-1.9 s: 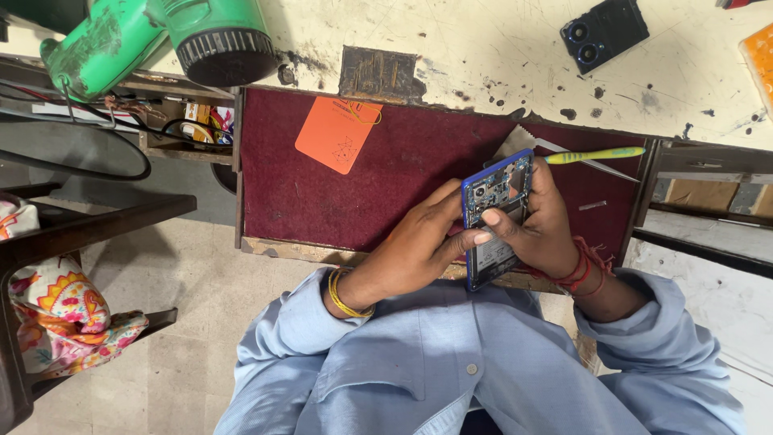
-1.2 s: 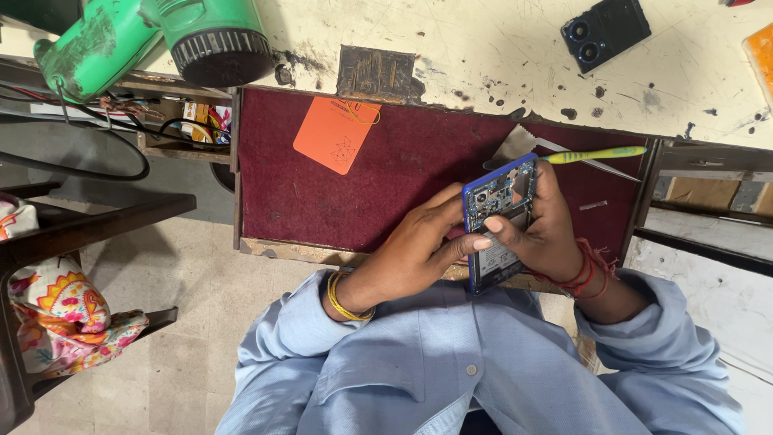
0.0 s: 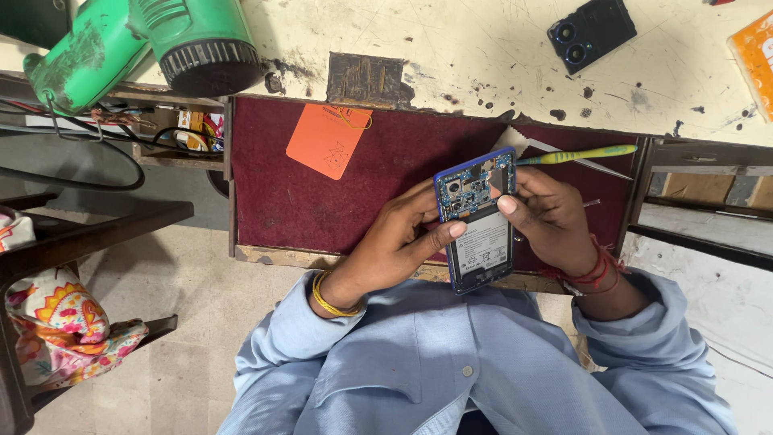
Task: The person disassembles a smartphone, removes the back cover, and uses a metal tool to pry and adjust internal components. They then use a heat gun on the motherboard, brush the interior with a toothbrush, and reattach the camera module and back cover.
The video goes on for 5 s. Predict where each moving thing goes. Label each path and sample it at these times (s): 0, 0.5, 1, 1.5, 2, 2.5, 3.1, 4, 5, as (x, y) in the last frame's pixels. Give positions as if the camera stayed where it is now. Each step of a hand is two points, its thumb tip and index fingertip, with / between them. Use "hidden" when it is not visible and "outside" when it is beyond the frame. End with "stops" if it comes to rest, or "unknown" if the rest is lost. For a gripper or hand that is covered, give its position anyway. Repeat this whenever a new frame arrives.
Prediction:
opened blue smartphone: (477, 221) (477, 223) (473, 229) (469, 229) (468, 228) (467, 227) (449, 199) (455, 211) (455, 228)
black camera module cover: (592, 33) (592, 33) (592, 33) (592, 33) (592, 33) (592, 33) (592, 33) hidden (523, 142)
left hand: (462, 229)/(477, 191) (465, 231)/(478, 190) (457, 230)/(474, 202) (448, 230)/(465, 202) (453, 236)/(465, 207) (448, 231)/(461, 200) (451, 210)/(453, 172) (453, 221)/(468, 165) (449, 240)/(458, 152)
right hand: (505, 203)/(491, 180) (501, 202)/(490, 185) (510, 194)/(493, 185) (512, 202)/(492, 180) (503, 203)/(488, 187) (497, 194)/(482, 179) (466, 265)/(486, 175) (590, 120)/(577, 126) (555, 137)/(537, 121)

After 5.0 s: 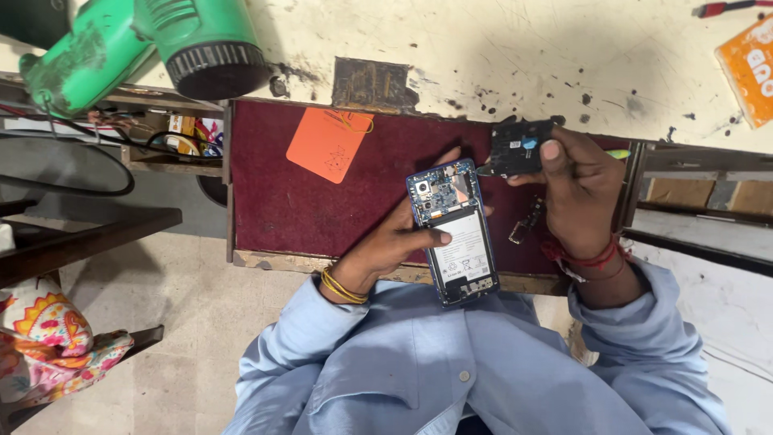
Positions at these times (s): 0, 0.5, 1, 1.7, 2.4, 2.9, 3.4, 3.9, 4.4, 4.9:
opened blue smartphone: (454, 232) (451, 233) (454, 232) (456, 233) (452, 236) (446, 238) (451, 238) (444, 247) (445, 243) (439, 240)
black camera module cover: (522, 147) (522, 144) (454, 178) (441, 193) (440, 194) (443, 201) (451, 206) (448, 212) (448, 205) (443, 203)
left hand: (449, 244)/(456, 157) (445, 243)/(455, 157) (448, 241)/(452, 152) (449, 242)/(451, 159) (416, 203)/(445, 170) (417, 193)/(454, 180) (423, 205)/(450, 205) (430, 215)/(437, 209) (430, 209)/(437, 202) (423, 205)/(428, 200)
right hand: (552, 142)/(533, 127) (553, 138)/(532, 121) (478, 201)/(476, 177) (453, 227)/(438, 200) (449, 225)/(430, 198) (445, 224)/(433, 203) (468, 203)/(470, 203) (485, 203)/(476, 216) (478, 208)/(474, 212) (471, 223)/(468, 212)

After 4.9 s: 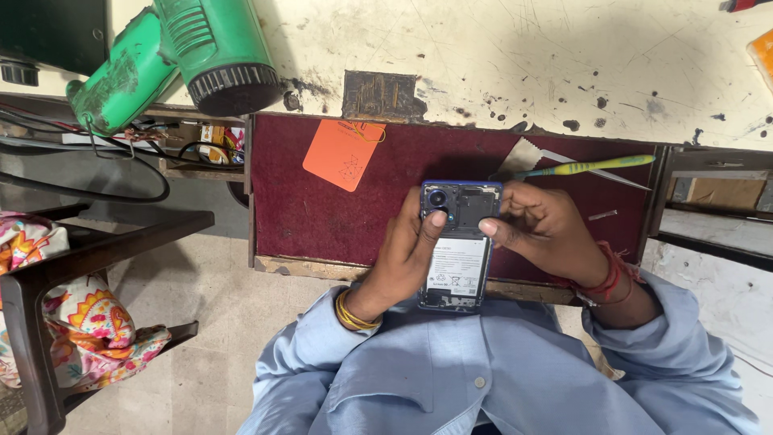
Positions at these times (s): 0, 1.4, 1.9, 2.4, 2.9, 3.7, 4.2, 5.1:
opened blue smartphone: (457, 245) (489, 260) (490, 263) (485, 265) (484, 262) (485, 256) (480, 256) (499, 265)
black camera module cover: (460, 208) (509, 227) (513, 232) (510, 232) (506, 228) (507, 219) (501, 214) (502, 211)
left hand: (440, 211)/(446, 205) (485, 242)/(484, 233) (489, 244)/(491, 237) (482, 240)/(490, 235) (477, 237)/(486, 231) (481, 242)/(481, 236) (475, 236)/(480, 222) (461, 194)/(523, 189)
right hand: (490, 228)/(487, 217) (490, 222)/(500, 216) (502, 218)/(508, 219) (503, 216)/(497, 213) (498, 213)/(497, 209) (501, 217)/(490, 186) (489, 236)/(489, 179) (494, 243)/(479, 176)

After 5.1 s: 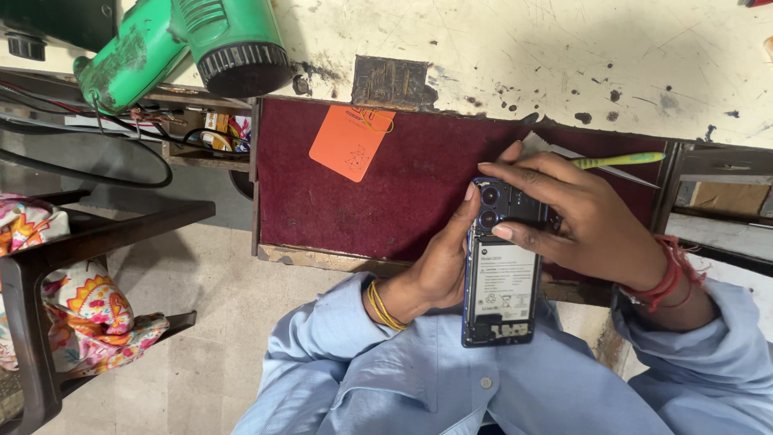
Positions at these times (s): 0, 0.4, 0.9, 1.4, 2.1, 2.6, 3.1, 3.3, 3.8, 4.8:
opened blue smartphone: (504, 262) (502, 259) (507, 268) (510, 267) (510, 210) (508, 205) (506, 215) (498, 209) (491, 207) (479, 210)
black camera module cover: (508, 208) (507, 204) (507, 212) (506, 207) (481, 197) (478, 195) (470, 207) (464, 202) (455, 199) (433, 200)
left hand: (467, 190)/(530, 187) (466, 184)/(527, 186) (466, 190)/(519, 151) (456, 195)/(522, 168) (461, 240)/(474, 190) (461, 249)/(474, 197) (457, 260)/(464, 207) (451, 247)/(457, 196) (444, 251)/(444, 195) (447, 208)/(423, 160)
right hand: (500, 239)/(488, 170) (496, 243)/(493, 167) (502, 254)/(488, 204) (500, 260)/(491, 218) (491, 253)/(493, 219) (500, 257)/(490, 221) (489, 257)/(496, 231) (484, 249)/(488, 222) (476, 253)/(482, 219) (447, 262)/(455, 229)

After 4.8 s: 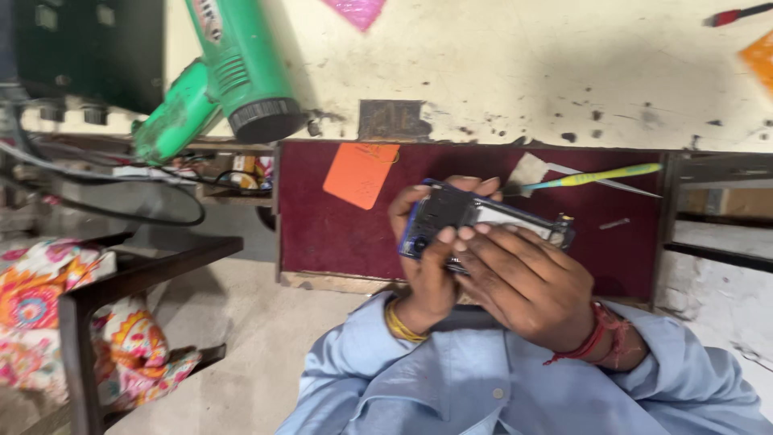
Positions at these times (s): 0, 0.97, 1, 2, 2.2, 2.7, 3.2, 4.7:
opened blue smartphone: (483, 230) (420, 256) (421, 257) (422, 246) (425, 247) (420, 247) (405, 247) (464, 231)
black camera module cover: (440, 222) (399, 224) (399, 225) (398, 214) (402, 213) (394, 215) (377, 218) (437, 225)
orange and white packet: (760, 60) outside outside outside outside outside outside (465, 234)
left hand: (453, 230)/(427, 186) (397, 230)/(385, 188) (397, 230)/(385, 188) (400, 221)/(392, 179) (403, 221)/(396, 179) (398, 222)/(391, 180) (378, 224)/(369, 181) (435, 244)/(432, 198)
right hand: (458, 281)/(462, 249) outside outside outside outside (767, 62)/outside outside (495, 271)/(454, 219)

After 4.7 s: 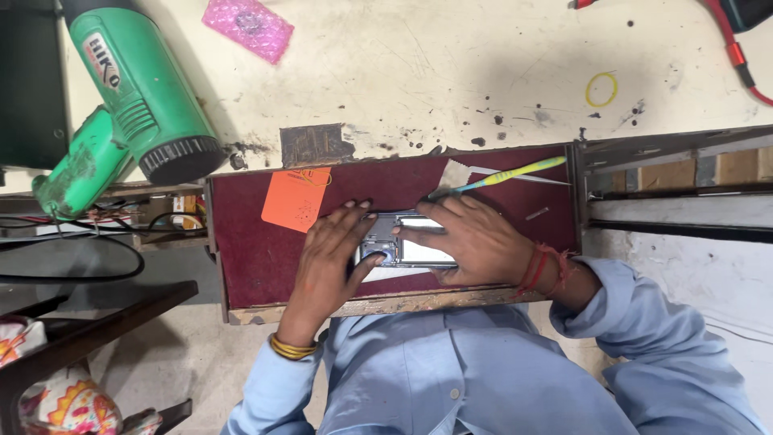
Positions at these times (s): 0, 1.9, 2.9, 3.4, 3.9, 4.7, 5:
opened blue smartphone: (408, 240) (481, 238) (449, 268) (448, 265) (427, 230) (415, 213) (415, 214)
black camera module cover: (378, 239) (388, 236) (388, 236) (388, 236) (388, 236) (388, 221) (388, 220)
left hand: (383, 257)/(372, 213) outside unknown
right hand: (445, 275)/(397, 231) (487, 262)/(474, 226) (457, 300)/(440, 258) (458, 299)/(437, 256) (444, 266)/(414, 220) (435, 207)/(435, 188) (436, 204)/(451, 159)

